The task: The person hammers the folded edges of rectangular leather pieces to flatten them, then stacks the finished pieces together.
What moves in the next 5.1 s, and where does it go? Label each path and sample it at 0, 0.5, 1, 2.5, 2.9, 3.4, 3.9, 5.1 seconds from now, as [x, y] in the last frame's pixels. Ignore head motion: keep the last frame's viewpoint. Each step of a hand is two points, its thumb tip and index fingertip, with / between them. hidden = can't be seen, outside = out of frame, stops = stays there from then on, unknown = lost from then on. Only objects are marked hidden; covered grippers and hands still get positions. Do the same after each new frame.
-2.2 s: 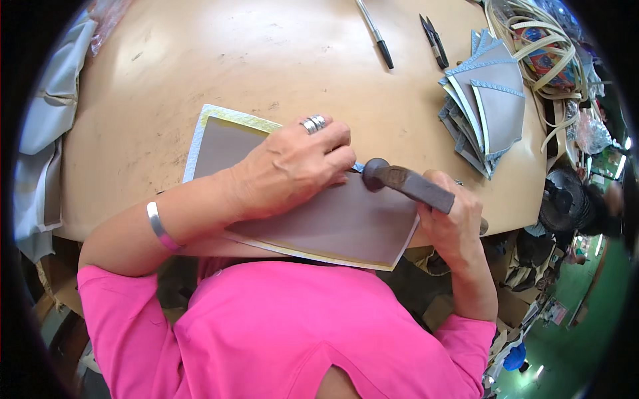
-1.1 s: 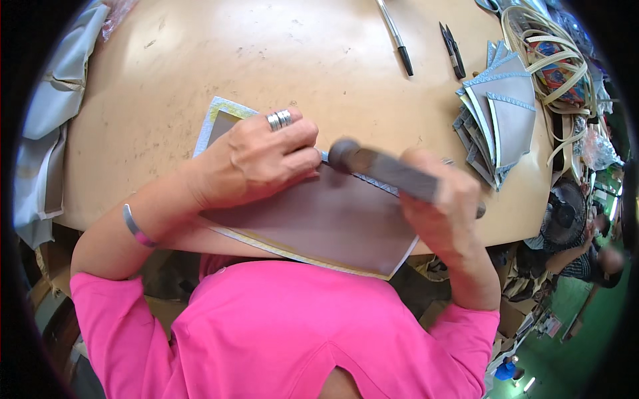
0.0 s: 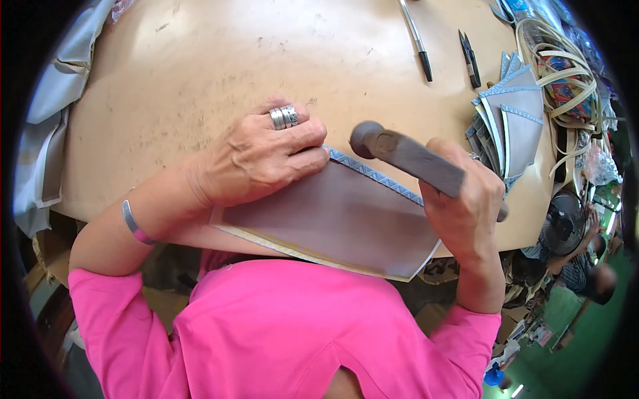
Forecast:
metal hammer with wooden handle: [417, 162] [391, 152] [408, 140] [324, 103] [307, 104] [378, 180] [436, 140] [444, 139]
grey leather panel with blue edges: [327, 204] [322, 206] [316, 207] [293, 203] [306, 207] [332, 213] [266, 81] [183, 70]
left hand: [309, 160]/[316, 158] [288, 153]/[295, 150] [270, 145]/[279, 136] [249, 159]/[242, 61] [246, 160]/[235, 50] [253, 167]/[277, 123] [247, 2]/outside [209, 96]/[237, 72]
right hand: [431, 167]/[429, 168] [415, 158]/[408, 155] [413, 155]/[405, 150] [334, 109]/[330, 105] [306, 103]/[306, 101] [386, 167]/[383, 165] [438, 135]/[439, 132] [438, 140]/[442, 123]

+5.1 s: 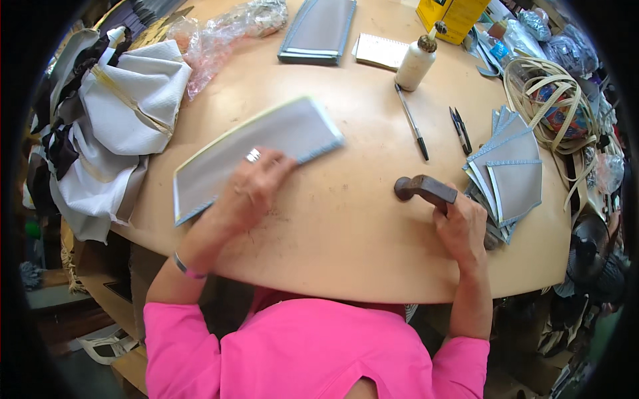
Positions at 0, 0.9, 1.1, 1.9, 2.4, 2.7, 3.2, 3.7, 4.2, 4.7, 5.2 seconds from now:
metal hammer with wooden handle: [442, 201] [425, 221] [417, 228] [416, 232] [446, 202] [444, 195] [433, 227] [443, 215] [424, 211] [453, 235] [424, 234]
grey leather panel with blue edges: [255, 160] [314, 214] [315, 214] [320, 224] [319, 225] [318, 225] [313, 242] [311, 242] [311, 243] [317, 243] [325, 242]
left hand: [273, 180]/[292, 165] [311, 264]/[332, 254] [341, 215]/[356, 202] [360, 194]/[380, 186] [365, 206]/[379, 193] [366, 208]/[377, 196] [357, 227]/[379, 218] [343, 225]/[362, 215] [338, 228]/[346, 220] [349, 227]/[358, 224] [346, 232]/[363, 226]
right hand: [439, 203]/[438, 190] [426, 216]/[426, 218] [426, 220]/[426, 220] [419, 224]/[422, 222] [447, 205]/[444, 199] [444, 196]/[440, 189] [440, 226]/[438, 216] [444, 215]/[443, 217] [431, 213]/[427, 211] [456, 233]/[455, 230] [435, 230]/[435, 230]

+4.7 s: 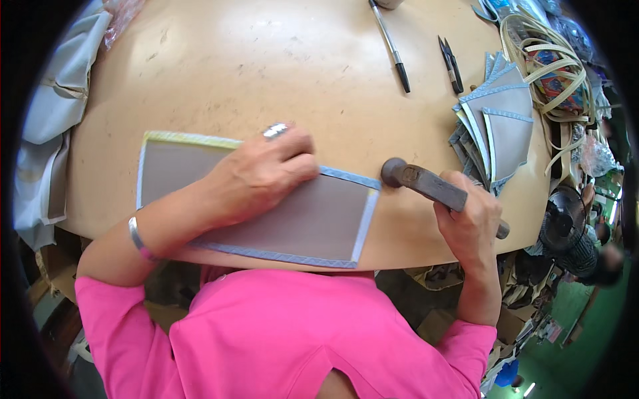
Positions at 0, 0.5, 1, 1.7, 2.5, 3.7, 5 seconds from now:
metal hammer with wooden handle: [436, 191] [401, 188] [382, 183] [390, 187] [415, 186] [386, 181] [409, 186]
grey leather panel with blue edges: [258, 201] [268, 200] [264, 200] [267, 205] [292, 213] [284, 219] [310, 222]
left hand: [300, 177]/[311, 173] [296, 184]/[319, 176] [282, 181]/[298, 173] [269, 173]/[283, 162] [298, 181]/[310, 176] [263, 178]/[269, 172] [284, 187]/[303, 177]
right hand: [441, 189]/[440, 186] [415, 184]/[416, 185] [398, 179]/[397, 174] [399, 185]/[396, 183] [421, 187]/[415, 186] [393, 177]/[386, 173] [422, 186]/[416, 184]

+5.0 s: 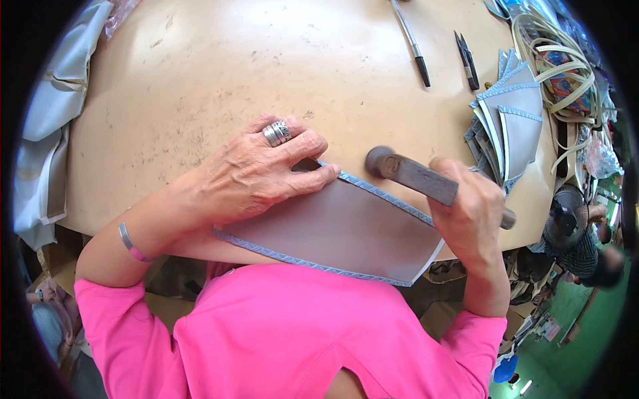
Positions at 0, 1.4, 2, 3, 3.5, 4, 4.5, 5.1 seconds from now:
metal hammer with wooden handle: [427, 182] [388, 169] [368, 158] [319, 142] [296, 138] [359, 179] [377, 118] [380, 133]
grey leather panel with blue edges: [327, 217] [308, 221] [302, 221] [295, 221] [292, 223] [324, 226] [340, 226] [520, 120]
left hand: [301, 180]/[321, 170] [270, 162]/[277, 151] [250, 163]/[258, 143] [241, 180]/[228, 128] [245, 179]/[217, 87] [241, 181]/[237, 116] [204, 220]/[205, 198] [514, 90]/[511, 70]
right hand: [440, 183]/[435, 180] [402, 163]/[396, 166] [381, 160]/[371, 155] [331, 136]/[323, 133] [297, 127]/[298, 124] [364, 165]/[362, 160] [390, 143]/[379, 119] [382, 141]/[378, 125]

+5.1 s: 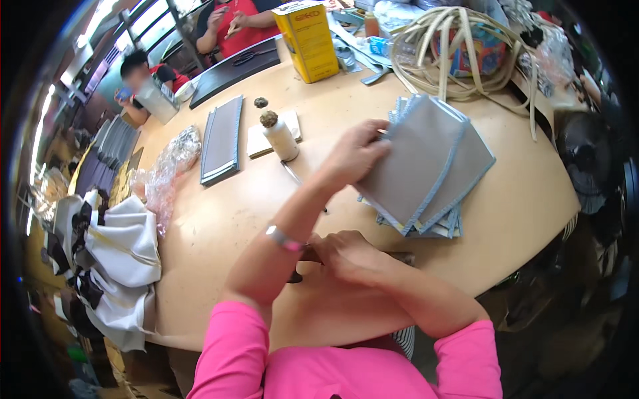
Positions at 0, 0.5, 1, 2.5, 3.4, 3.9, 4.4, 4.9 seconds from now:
metal hammer with wooden handle: [324, 255] [332, 251] [346, 254] stops
grey leather panel with blue edges: [415, 165] [430, 160] [430, 160] [430, 160] [430, 160] [432, 153] [421, 149] [420, 142]
stack of grey leather panels: [431, 170] [431, 170] [431, 170] [431, 170] [431, 170] [438, 161] [434, 159] [438, 141]
left hand: [392, 149]/[390, 130] [327, 200]/[333, 182] [277, 212]/[277, 202] [404, 153]/[398, 134] [434, 168]/[423, 135] [435, 165]/[421, 137] [427, 161]/[407, 129] [428, 162]/[406, 123]
right hand: [326, 261]/[322, 251] [333, 255]/[318, 236] [244, 247]/[211, 221] [494, 171]/[504, 157] [493, 172]/[501, 160] [488, 164]/[495, 146] [471, 158]/[481, 144] [466, 164]/[471, 132]

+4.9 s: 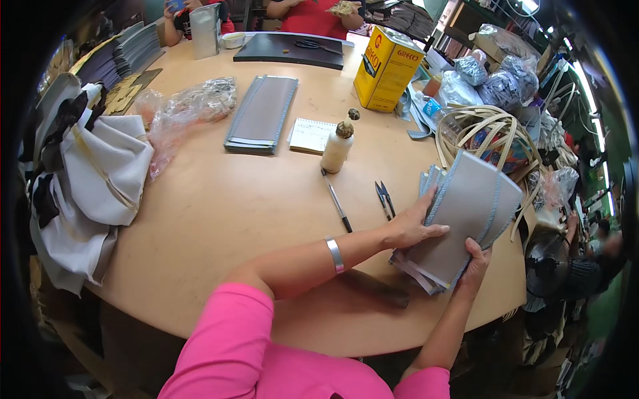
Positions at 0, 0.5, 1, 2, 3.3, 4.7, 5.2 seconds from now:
grey leather panel with blue edges: [457, 217] [278, 163] [231, 250] [231, 225] [241, 230] stops
stack of grey leather panels: [463, 219] [294, 166] [230, 233] [229, 209] [238, 216] [241, 232] [240, 234]
stack of grey leather panels: [262, 113] [262, 113] [262, 113] [262, 113] [262, 113] [251, 102] [234, 148]
left hand: [445, 229]/[434, 189] [270, 207]/[285, 146] [214, 252]/[231, 197] [184, 266]/[168, 238] [233, 233]/[238, 185] [220, 115]/[215, 96] [204, 157]/[209, 120]
right hand: [467, 240]/[477, 218] [382, 222]/[383, 173] [308, 231]/[309, 184] [292, 213]/[302, 183] [288, 219]/[290, 200] [298, 206]/[312, 178] [281, 161]/[268, 136]

